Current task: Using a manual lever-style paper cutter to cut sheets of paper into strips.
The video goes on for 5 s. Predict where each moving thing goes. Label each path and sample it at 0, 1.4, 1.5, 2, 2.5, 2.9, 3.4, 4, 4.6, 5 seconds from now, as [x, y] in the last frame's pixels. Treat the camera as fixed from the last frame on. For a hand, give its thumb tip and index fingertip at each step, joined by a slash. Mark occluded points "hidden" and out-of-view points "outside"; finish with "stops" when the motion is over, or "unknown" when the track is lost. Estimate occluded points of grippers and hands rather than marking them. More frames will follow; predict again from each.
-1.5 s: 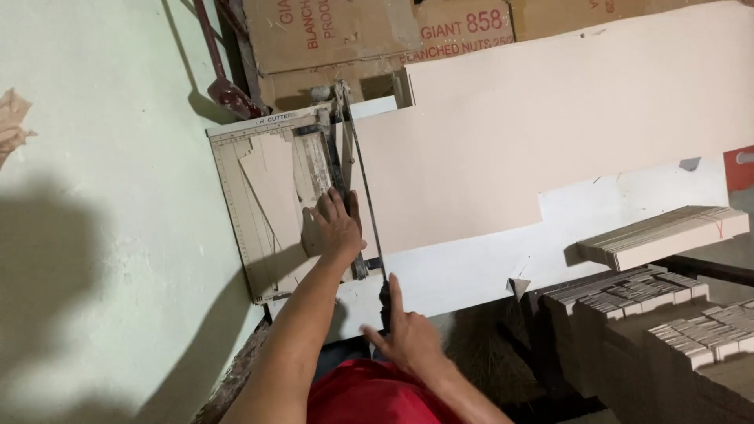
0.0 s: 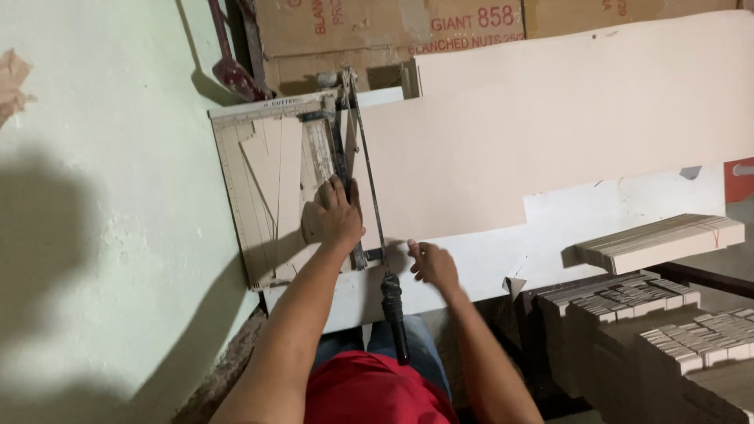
beige paper sheet: [434, 167] [443, 161] [442, 164] [422, 179] [424, 180] [428, 178] [432, 187] [416, 174] [423, 174] [423, 171]
beige paper strip: hidden hidden hidden hidden hidden hidden hidden hidden [354, 177] [299, 182]
left hand: [361, 227]/[351, 184] [300, 231]/[299, 230] [303, 232]/[302, 228] [363, 231]/[355, 188] [361, 236]/[350, 190] [362, 234]/[368, 188] [305, 237]/[307, 230] [361, 234]/[343, 192] [366, 234]/[369, 193] [326, 244]/[330, 244]
right hand: [409, 240]/[408, 256] [410, 234]/[412, 241] [438, 220]/[446, 231] [411, 241]/[405, 257] [367, 319]/[387, 272] [370, 315]/[401, 270] [449, 242]/[448, 254] [398, 257]/[398, 252] [373, 319]/[407, 275] [444, 228]/[444, 238]

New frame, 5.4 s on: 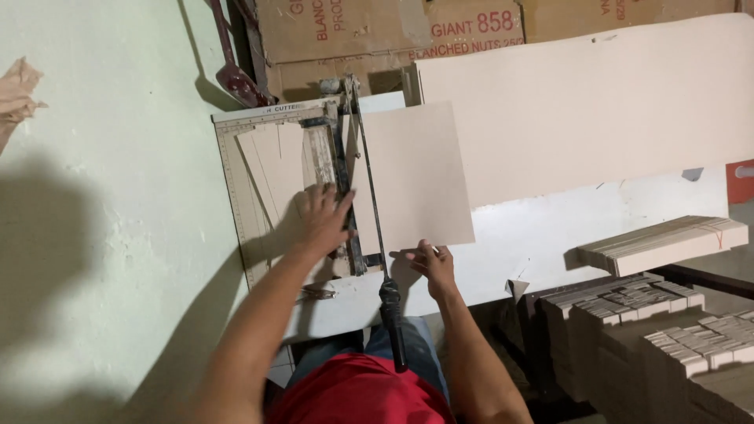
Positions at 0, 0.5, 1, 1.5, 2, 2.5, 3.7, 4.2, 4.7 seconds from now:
paper cutter blade lever with black handle: [386, 276] [380, 261] [387, 272] [387, 272] [387, 272] [385, 262] [387, 272] [385, 261] [390, 269]
beige paper sheet: [408, 179] [409, 177] [418, 178] [414, 189] [401, 177] [411, 174] [390, 181] [399, 180] [397, 177]
beige paper strip: hidden hidden hidden hidden hidden hidden hidden [362, 183] [311, 188]
left hand: [357, 232]/[354, 191] [363, 240]/[355, 186] [373, 237]/[371, 225] [311, 232]/[312, 219] [364, 235]/[350, 187] [366, 236]/[357, 183] [366, 235]/[356, 187] [365, 235]/[358, 184] [352, 256]/[349, 260]
right hand: [422, 239]/[424, 244] [365, 312]/[390, 270] [398, 290]/[395, 271] [440, 250]/[442, 256] [410, 242]/[410, 256] [385, 307]/[397, 269] [400, 261]/[403, 273] [388, 305]/[399, 267] [404, 244]/[438, 220]

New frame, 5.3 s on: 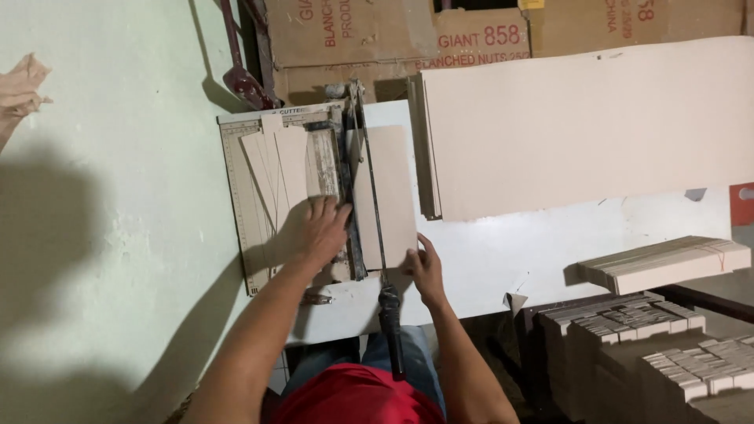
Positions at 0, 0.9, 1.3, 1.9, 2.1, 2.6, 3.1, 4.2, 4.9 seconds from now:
paper cutter blade lever with black handle: [386, 280] [381, 264] [383, 274] [384, 285] stops
beige paper sheet: [384, 197] [394, 188] [394, 188] [394, 188] [394, 188] [397, 186] [394, 190] [391, 203] [367, 194]
beige paper strip: hidden [361, 188] [362, 186] [355, 203] [306, 201] [292, 191] hidden hidden hidden
left hand: [344, 229]/[348, 209] [367, 244]/[358, 188] [366, 243]/[356, 191] [377, 266]/[367, 273] [344, 269]/[343, 271] [314, 255]/[316, 245] [339, 261]/[341, 248] [344, 249]/[346, 232] [359, 248]/[352, 202]
right hand: [412, 250]/[418, 234] [378, 313]/[393, 281] [379, 321]/[395, 284] [394, 244]/[390, 237] [375, 240]/[375, 231] [387, 248]/[416, 218] [382, 246]/[420, 219] [408, 246]/[413, 237] [392, 252]/[402, 235]

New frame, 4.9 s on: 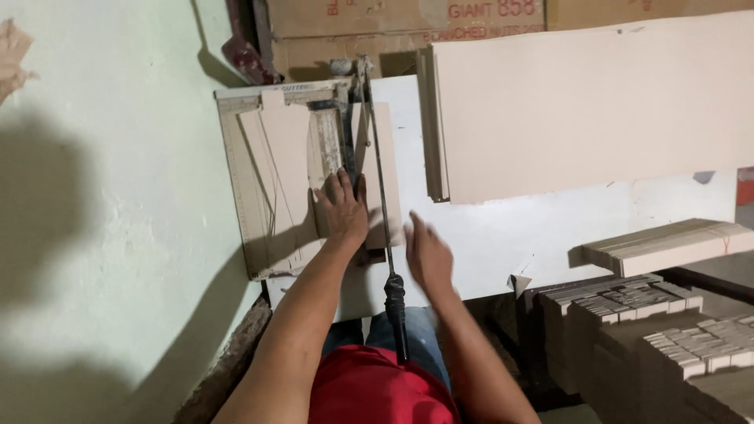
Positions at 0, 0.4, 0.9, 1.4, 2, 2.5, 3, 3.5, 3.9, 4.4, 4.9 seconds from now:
paper cutter blade lever with black handle: [392, 271] [386, 245] [392, 267] stops
beige paper sheet: [377, 174] [383, 170] [396, 174] [397, 172] [371, 178] [373, 176] [377, 176] [356, 196] [282, 231] hidden hidden
beige paper strip: hidden hidden [354, 181] [299, 175] hidden hidden hidden hidden hidden hidden hidden
left hand: [366, 229]/[359, 182] [367, 228]/[361, 176] [370, 243]/[371, 238] [314, 227]/[314, 215] [356, 224]/[359, 196] [367, 226]/[359, 175] [371, 225]/[365, 176] [360, 252]/[354, 254] [284, 194]/[278, 193] [319, 181]/[264, 167] [301, 175]/[258, 167]
right hand: [401, 235]/[410, 216] [382, 289]/[395, 259] [399, 222]/[408, 223] [398, 210]/[410, 201] [390, 215]/[383, 200] [389, 286]/[407, 249] [382, 310]/[406, 270] [439, 301]/[441, 277] [456, 274]/[462, 257] [469, 295]/[478, 285] [462, 310]/[471, 303]

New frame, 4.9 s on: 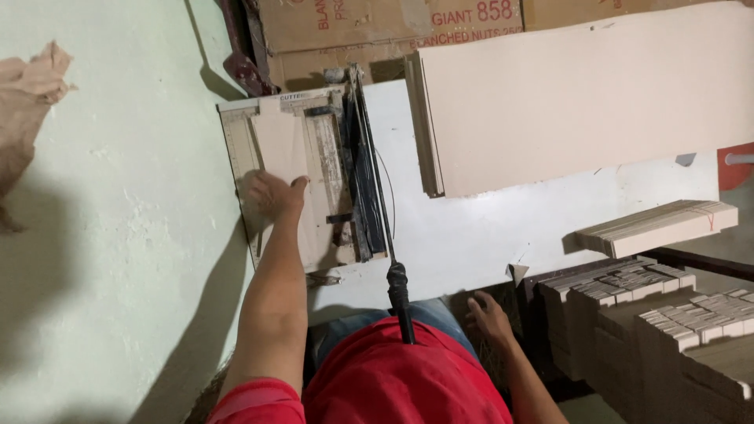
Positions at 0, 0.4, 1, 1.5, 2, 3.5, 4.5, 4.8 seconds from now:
long beige paper sheet: [589, 97] [589, 97] [589, 97] [589, 97] [589, 97] [589, 97] [589, 97] [601, 109]
left hand: [302, 179]/[262, 174] [304, 177]/[266, 176] [288, 174]/[254, 163] [312, 182]/[276, 175] [305, 178]/[271, 170] [296, 180]/[263, 177] [302, 226]/[262, 215] [317, 252]/[284, 230]
right hand: [463, 300]/[472, 294] [458, 291]/[466, 285] [455, 294]/[462, 288] [460, 297]/[467, 292] [459, 290]/[466, 286] [459, 295]/[465, 289] [486, 194]/[495, 202] [494, 185]/[499, 194]

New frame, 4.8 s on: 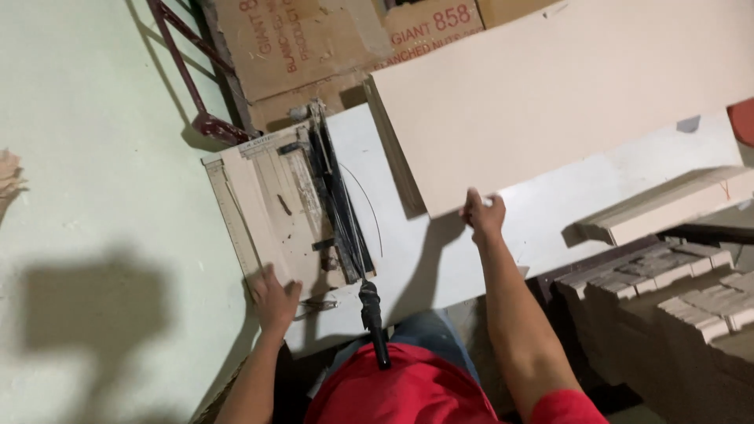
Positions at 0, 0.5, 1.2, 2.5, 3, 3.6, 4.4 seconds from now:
long beige paper sheet: [571, 92] [577, 97] [536, 160] [481, 148] [468, 149] [521, 142] [504, 140]
left hand: [299, 281]/[268, 264] [306, 293]/[290, 280] [322, 288]/[315, 273] [349, 248]/[331, 206] [352, 221]/[345, 203] [290, 261]/[290, 250] [348, 249]/[332, 195]
right hand: [470, 188]/[480, 196] [469, 215]/[475, 228] [435, 255]/[446, 260] [353, 323]/[371, 274] [361, 304]/[377, 266] [445, 230]/[448, 240] [351, 302]/[376, 259]

